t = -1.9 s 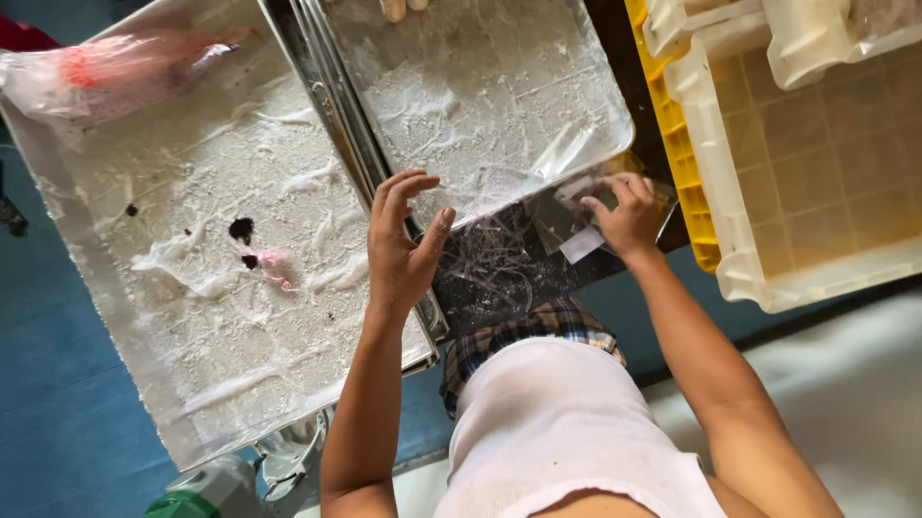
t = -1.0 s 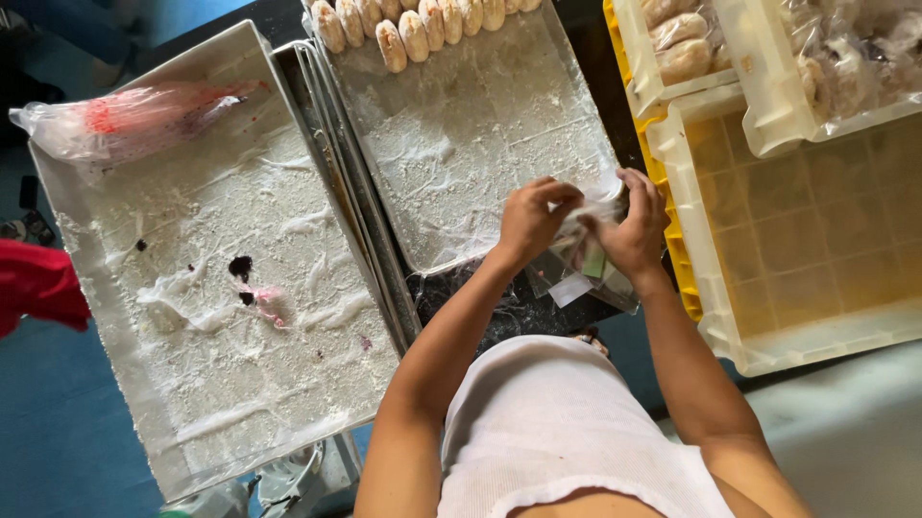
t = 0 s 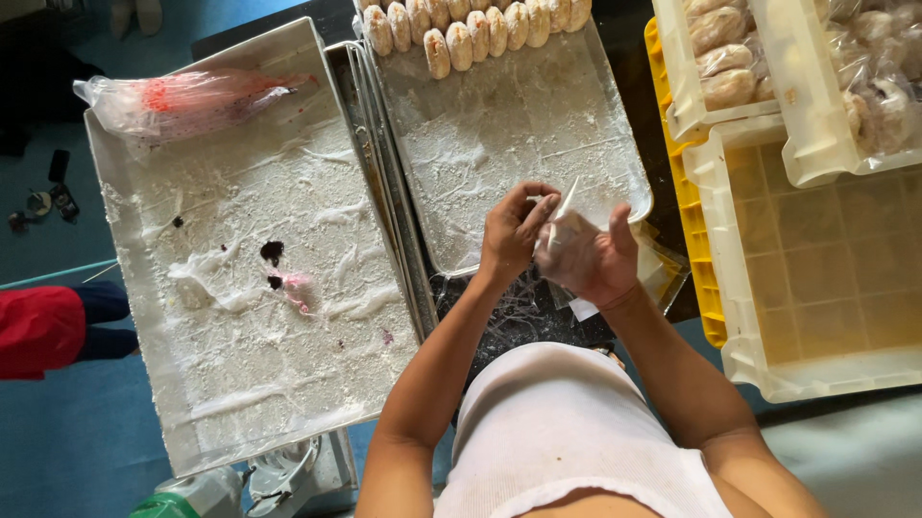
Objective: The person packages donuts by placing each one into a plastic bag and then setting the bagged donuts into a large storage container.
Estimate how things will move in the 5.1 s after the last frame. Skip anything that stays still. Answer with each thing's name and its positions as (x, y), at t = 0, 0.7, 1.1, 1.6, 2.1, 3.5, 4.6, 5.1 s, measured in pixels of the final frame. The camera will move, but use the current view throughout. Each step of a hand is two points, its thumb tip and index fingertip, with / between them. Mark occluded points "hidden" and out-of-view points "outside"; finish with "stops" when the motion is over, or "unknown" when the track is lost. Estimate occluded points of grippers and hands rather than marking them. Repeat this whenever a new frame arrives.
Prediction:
sugar-dusted donut: (436, 53) (436, 53) (436, 53) (447, 92) (510, 192) (505, 192) (521, 229) (504, 259)
small clear plastic bag: (566, 240) (470, 171) (316, 118) (333, 109) (421, 167) (504, 201) (515, 221) (502, 259)
left hand: (558, 198)/(562, 193) (444, 123)/(441, 123) (276, 106)/(270, 114) (283, 96)/(286, 101) (388, 146)/(388, 134) (482, 192)/(460, 146) (520, 228)/(499, 164) (509, 255)/(494, 212)
right hand: (628, 203)/(563, 218) (464, 229)/(429, 155) (410, 47)/(437, 32) (431, 84)/(447, 54) (524, 177)/(503, 161) (517, 205)/(530, 173) (544, 182)/(535, 187) (482, 219)/(477, 210)

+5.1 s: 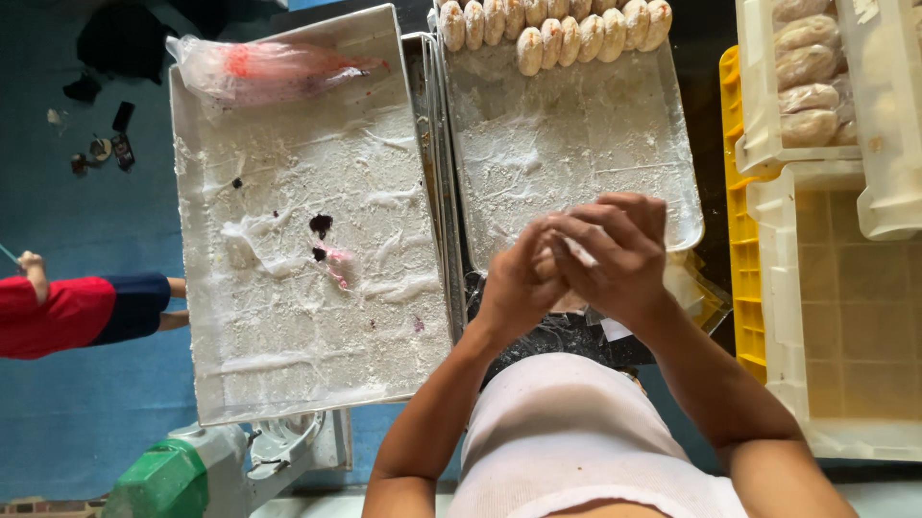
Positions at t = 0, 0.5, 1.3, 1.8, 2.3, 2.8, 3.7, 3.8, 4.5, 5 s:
sugar-dusted donut: (559, 273) (488, 281) (575, 281) (655, 334) (720, 359) (868, 274) (830, 213) (817, 207) stops
small clear plastic bag: (560, 273) (494, 276) (576, 278) (653, 329) (718, 360) (872, 275) (830, 213) (817, 205) stops
small clear plastic bag: hidden hidden hidden hidden hidden hidden hidden hidden (701, 303) (677, 292)
left hand: (568, 271)/(561, 227) (492, 273)/(470, 222) (534, 256)/(558, 227) (606, 301)/(627, 312) (699, 343)/(711, 351) (667, 314)/(678, 280) (571, 295)/(571, 274) (575, 298)/(578, 274) (656, 243)/(655, 231) (664, 259)/(666, 256)
right hand: (552, 232)/(551, 223) (665, 238)/(656, 228) (623, 244)/(621, 242) (723, 331)/(711, 318) (729, 380)/(758, 295) (891, 266)/outside (842, 218)/(881, 182) (863, 227)/outside (682, 352)/(693, 347) (663, 270)/(676, 255)

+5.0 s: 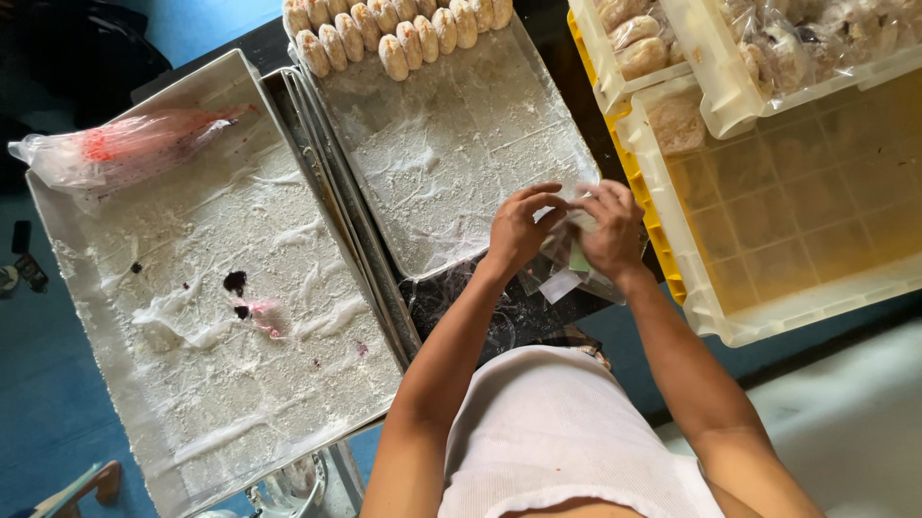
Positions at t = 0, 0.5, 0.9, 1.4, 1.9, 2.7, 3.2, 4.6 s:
sugar-dusted donut: (393, 58) (393, 58) (393, 58) (393, 58) (393, 58) (393, 58) (389, 118) (442, 219)
small clear plastic bag: (571, 235) (546, 231) (471, 277) (412, 263) (396, 228) (198, 165) (212, 138) (380, 229)
left hand: (561, 209)/(562, 205) (525, 203)/(532, 199) (482, 223)/(487, 215) (428, 213)/(437, 209) (443, 222)/(437, 208) (196, 190)/(192, 199) (216, 165)/(214, 173) (378, 228)/(334, 169)
right hand: (565, 220)/(571, 202) (560, 210)/(564, 177) (481, 241)/(484, 230) (492, 217)/(437, 243) (483, 218)/(414, 177) (360, 67)/(371, 32) (383, 114)/(383, 88) (465, 226)/(454, 186)

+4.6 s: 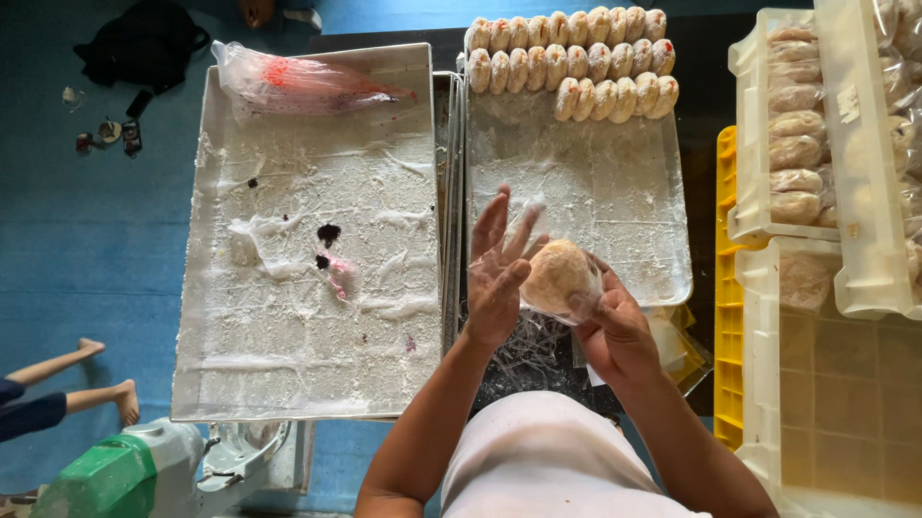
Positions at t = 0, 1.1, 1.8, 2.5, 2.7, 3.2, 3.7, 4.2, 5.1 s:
sugar-dusted donut: (558, 276) (511, 263) (548, 315) (546, 323) (541, 322) (533, 331) (550, 337) (478, 296) (553, 297)
small clear plastic bag: (552, 281) (516, 270) (551, 312) (551, 316) (545, 322) (540, 317) (559, 327) (476, 291) (554, 293)
left hand: (530, 271)/(512, 203) (509, 259)/(517, 256) (558, 312)/(546, 264) (565, 311)/(548, 260) (563, 318)/(548, 272) (555, 322)/(541, 288) (559, 333)/(558, 299) (483, 278)/(456, 244) (510, 267)/(536, 247)
right hand: (587, 297)/(584, 253) (571, 290)/(586, 258) (599, 282)/(588, 273) (575, 294)/(593, 277) (539, 288)/(539, 283) (565, 283)/(561, 276) (581, 272)/(571, 274) (564, 326)/(552, 310) (602, 265)/(600, 263)

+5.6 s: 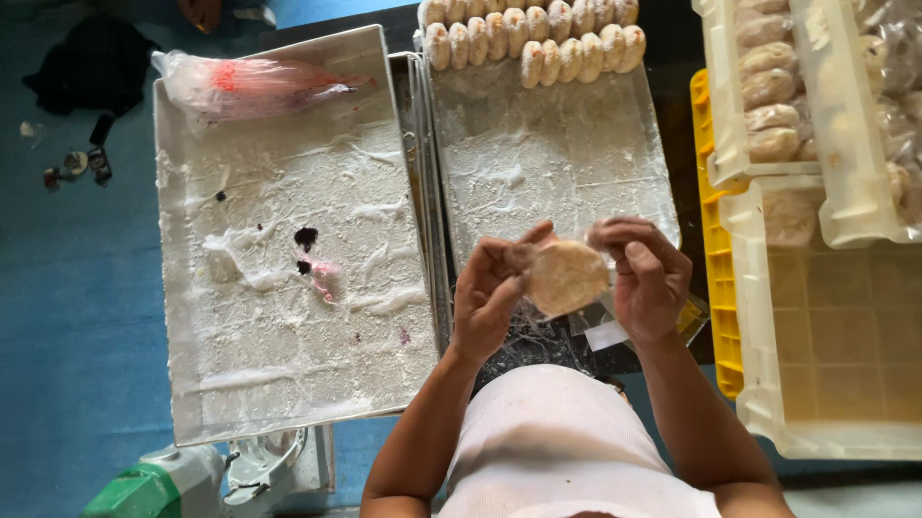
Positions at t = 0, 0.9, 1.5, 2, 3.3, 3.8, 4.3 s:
sugar-dusted donut: (566, 278) (799, 258) stops
sugar-dusted donut: (532, 65) (532, 65) (532, 65) (532, 65) (532, 65) (532, 65) (511, 88)
small clear plastic bag: (566, 275) (801, 258) (793, 257) stops
small clear plastic bag: hidden hidden (678, 295) (672, 292) (536, 265) (389, 162) (391, 121)
left hand: (517, 271)/(520, 270) (584, 297)/(591, 273) (632, 259)/(623, 241) (653, 278)/(655, 275) (530, 244)/(537, 242) (360, 152)/(349, 159) (353, 115)/(355, 122)
right hand: (632, 245)/(609, 232) (787, 281)/(822, 268) (665, 333)/(672, 326) (648, 287)/(692, 250) (634, 273)/(545, 201) (488, 123)/(490, 108) (514, 98)/(516, 73)

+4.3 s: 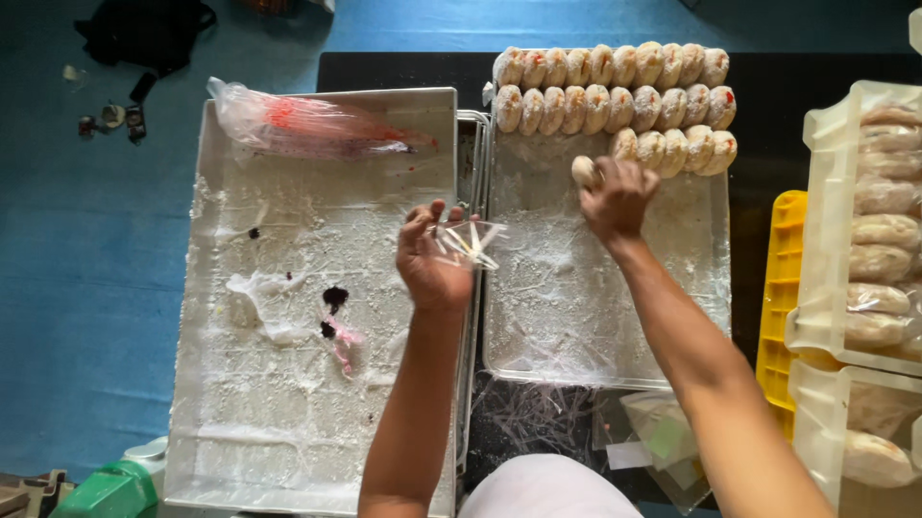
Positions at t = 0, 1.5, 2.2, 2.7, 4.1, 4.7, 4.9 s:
sugar-dusted donut: (585, 173) (583, 363) (557, 405) (604, 459) (540, 438) (608, 455) (623, 471)
small clear plastic bag: (465, 243) (602, 417) (566, 440) (612, 511) (549, 489) (628, 513) outside
left hand: (423, 218)/(423, 223) (606, 406)/(597, 371) (572, 449)/(561, 398) (557, 503)/(560, 389) (554, 465)/(530, 405) (571, 461)/(608, 435) (585, 475)/(623, 468)
right hand: (589, 191)/(598, 169) (616, 398)/(616, 373) (634, 382)/(642, 363) (629, 465)/(627, 470) (597, 430)/(583, 416) (671, 445)/(670, 441) (693, 459)/(696, 462)

